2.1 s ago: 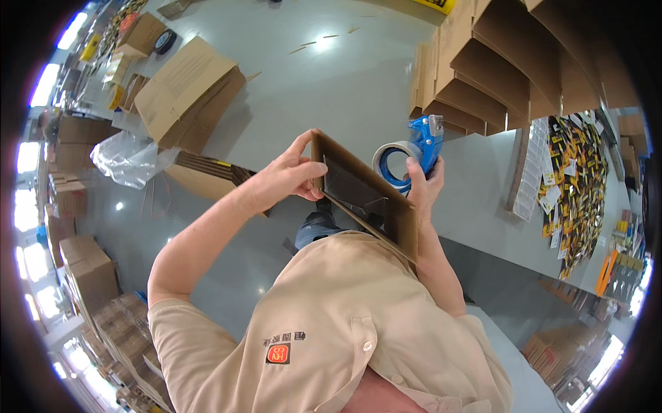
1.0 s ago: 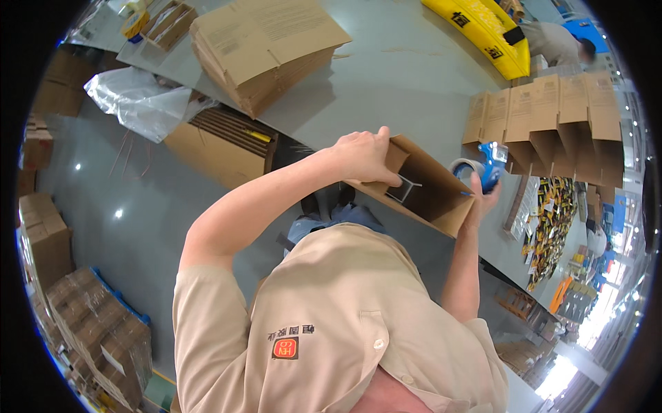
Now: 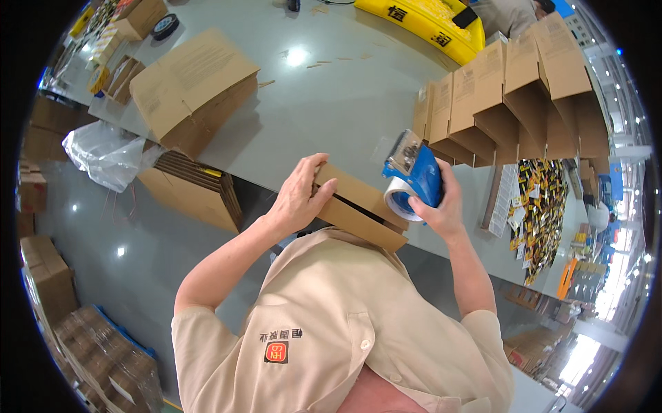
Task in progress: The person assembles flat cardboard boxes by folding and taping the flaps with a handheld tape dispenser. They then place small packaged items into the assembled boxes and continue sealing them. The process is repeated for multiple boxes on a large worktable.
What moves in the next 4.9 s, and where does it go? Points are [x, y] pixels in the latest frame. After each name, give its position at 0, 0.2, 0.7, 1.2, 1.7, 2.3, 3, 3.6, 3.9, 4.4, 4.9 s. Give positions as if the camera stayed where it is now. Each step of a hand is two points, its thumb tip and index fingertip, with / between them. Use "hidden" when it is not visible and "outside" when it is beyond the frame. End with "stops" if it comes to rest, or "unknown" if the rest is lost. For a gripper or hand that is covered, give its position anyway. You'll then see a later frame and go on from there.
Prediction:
blue tape dispenser: [413, 178] [432, 194] [418, 210] [408, 203] [428, 210] [411, 202] [384, 192] [417, 205] [426, 209] [408, 197] [417, 218]
brown cardboard box: [359, 208] [374, 210] [371, 201] [368, 189] [382, 190] [367, 169] [352, 169] [372, 193] [381, 188] [338, 121] [385, 91]
left hand: [329, 187]/[327, 164] [352, 192]/[346, 163] [357, 160]/[359, 156] [299, 134]/[313, 141] [364, 162]/[359, 156] [332, 142]/[336, 161] [312, 139]/[311, 162] [322, 147]/[312, 150] [350, 132]/[358, 154] [313, 124]/[299, 112] [367, 97]/[345, 74]
right hand: [414, 202]/[428, 162] [434, 221]/[449, 170] [417, 233]/[427, 187] [424, 228]/[418, 176] [429, 231]/[444, 185] [418, 226]/[422, 170] [411, 228]/[405, 172] [402, 232]/[402, 215] [434, 215]/[423, 214] [415, 196]/[414, 192] [422, 221]/[423, 217]

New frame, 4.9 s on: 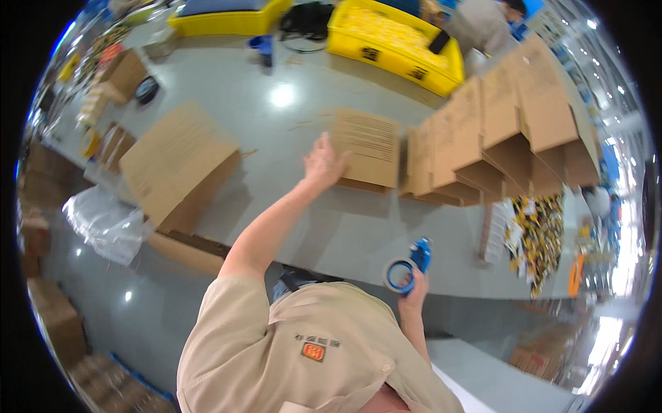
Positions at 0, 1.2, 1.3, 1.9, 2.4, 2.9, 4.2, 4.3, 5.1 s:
blue tape dispenser: [411, 266] [356, 256] [354, 259] [388, 211] [441, 275] [405, 235] [353, 265] [408, 277] [402, 254]
brown cardboard box: [179, 160] [179, 149] [177, 148] [332, 262] [341, 264] [345, 263] [321, 250] [342, 257] [346, 257]
left hand: [349, 156]/[326, 134] [165, 201]/[163, 191] [162, 200]/[163, 191] [291, 251]/[286, 216] [314, 245]/[306, 215] [315, 262]/[318, 235] [287, 220]/[288, 239] [289, 220]/[291, 239] [319, 280]/[312, 228]
right hand: [415, 270]/[417, 264] [356, 264]/[365, 248] [354, 266]/[366, 248] [387, 217]/[400, 202] [420, 305]/[462, 249] [403, 259]/[423, 220] [382, 287]/[372, 241] [419, 293]/[412, 253] [407, 261]/[403, 256]

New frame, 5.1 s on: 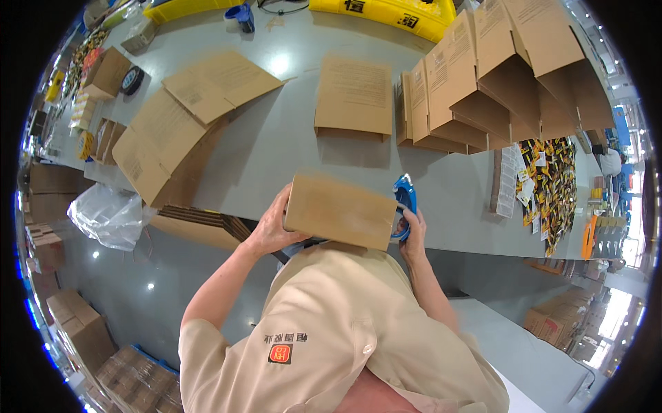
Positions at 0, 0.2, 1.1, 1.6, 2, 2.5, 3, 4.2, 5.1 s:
blue tape dispenser: [404, 206] [415, 206] [415, 233] [394, 221] [419, 210] [421, 217] [413, 193] [419, 185] [394, 219]
brown cardboard box: [340, 212] [350, 193] [364, 82] stops
brown cardboard box: [221, 85] [221, 85] [220, 85] [187, 77] [299, 239] [365, 254] [358, 239] [363, 222] [346, 210]
left hand: [314, 238]/[302, 184] [306, 215]/[298, 165] [226, 119]/[215, 97] [171, 124]/[171, 108] [244, 273]/[253, 256] [328, 270]/[323, 248] [298, 219]/[305, 199] [333, 217]/[327, 180] [298, 183]/[307, 199]
right hand: [410, 213]/[407, 208] [419, 212]/[419, 205] [419, 238]/[423, 226] [400, 223]/[399, 216] [424, 213]/[426, 206] [429, 225]/[427, 210] [420, 197]/[421, 187] [418, 213]/[435, 171] [410, 241]/[402, 192]

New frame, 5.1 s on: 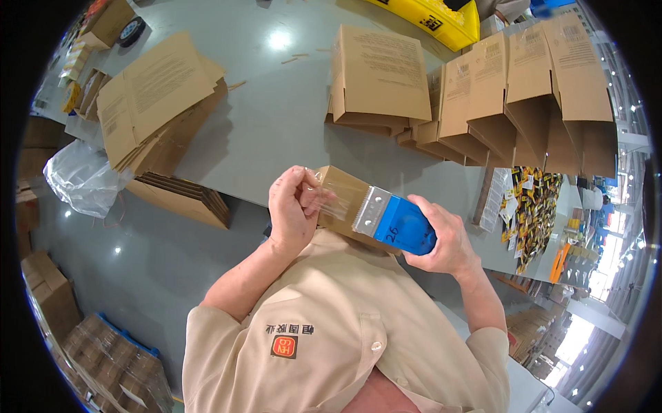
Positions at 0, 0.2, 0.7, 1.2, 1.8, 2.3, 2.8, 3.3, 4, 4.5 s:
blue tape dispenser: [395, 221] [357, 212] [403, 226] [432, 217] [429, 211] [419, 225] [403, 220] [371, 218] [422, 213] [398, 167]
brown cardboard box: [346, 204] [318, 197] [344, 207] [347, 207] [373, 162] [400, 53] stops
brown cardboard box: [153, 93] [153, 93] [153, 93] [153, 93] [153, 93] [153, 93] [156, 90] [153, 92] [227, 176] [343, 221]
left hand: [301, 168]/[309, 187] [283, 161]/[288, 183] [297, 168]/[289, 177] [286, 148]/[286, 137] [333, 156]/[319, 81] [381, 28]/[344, 25] [156, 124]/[134, 96] [143, 163]/[136, 140] [170, 232]/[173, 224] [319, 201]/[307, 174]
right hand: [406, 246]/[410, 196] [384, 241]/[380, 189] [409, 239]/[405, 213] [441, 220]/[431, 213] [437, 220]/[426, 217] [433, 233]/[421, 232] [415, 227]/[405, 224] [380, 225]/[377, 219] [424, 221]/[430, 206] [396, 177]/[404, 168]

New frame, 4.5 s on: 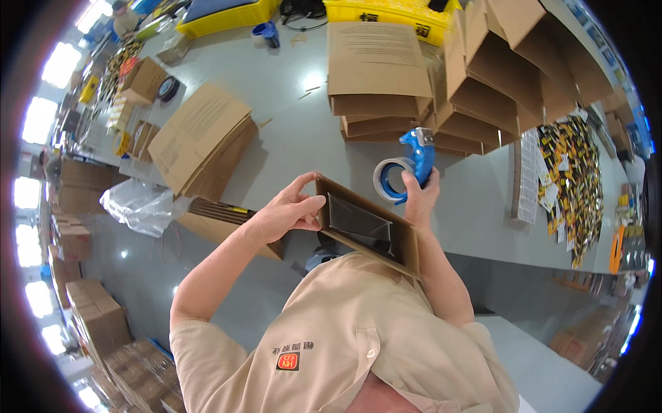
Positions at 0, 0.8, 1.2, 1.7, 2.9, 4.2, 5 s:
blue tape dispenser: [409, 166] [443, 192] [437, 211] [405, 213] [449, 248] [446, 223] [399, 221]
brown cardboard box: [367, 225] [381, 219] [386, 215] [360, 200] [379, 218] [390, 34] [386, 45]
left hand: [328, 198]/[323, 183] [347, 221]/[351, 198] [358, 191]/[348, 159] [370, 186]/[377, 194] [318, 176]/[313, 172] [351, 12]/[342, 30] [199, 176]/[193, 163]
right hand: [406, 175]/[417, 167] [439, 217]/[460, 181] [437, 238]/[447, 187] [423, 239]/[414, 186] [428, 235]/[432, 221] [462, 227]/[446, 229] [408, 222]/[407, 215]

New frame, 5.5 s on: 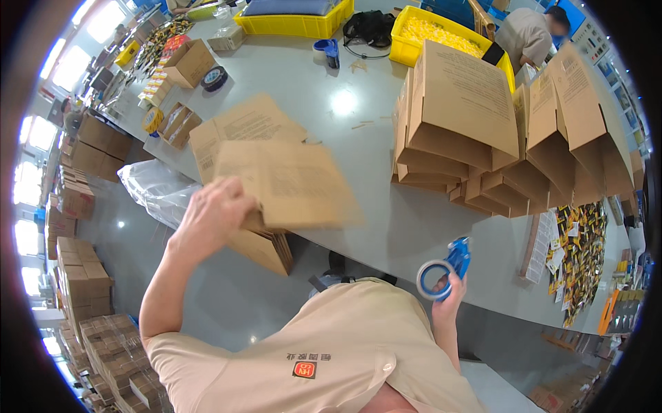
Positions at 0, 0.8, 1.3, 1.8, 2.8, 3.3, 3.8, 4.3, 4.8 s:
blue tape dispenser: [446, 269] [457, 234] [494, 253] [499, 260] [457, 274] [432, 263] [465, 280] [474, 272] [492, 269]
brown cardboard box: [284, 186] [410, 266] [427, 271] [439, 275] [420, 254] [411, 250] [427, 262] [424, 259] [463, 258]
left hand: [242, 212]/[249, 206] [370, 222]/[378, 218] [400, 249]/[396, 227] [408, 271]/[412, 251] [438, 245]/[438, 253] [379, 220]/[378, 241] [386, 222]/[378, 223] [384, 207]/[377, 198] [401, 275]/[413, 200]
right hand: [454, 272]/[455, 263] [450, 240]/[464, 237] [488, 260]/[507, 251] [486, 282]/[507, 250] [463, 297]/[472, 258] [456, 291]/[456, 248] [472, 292]/[470, 269] [486, 273]/[478, 271] [489, 279]/[480, 272]

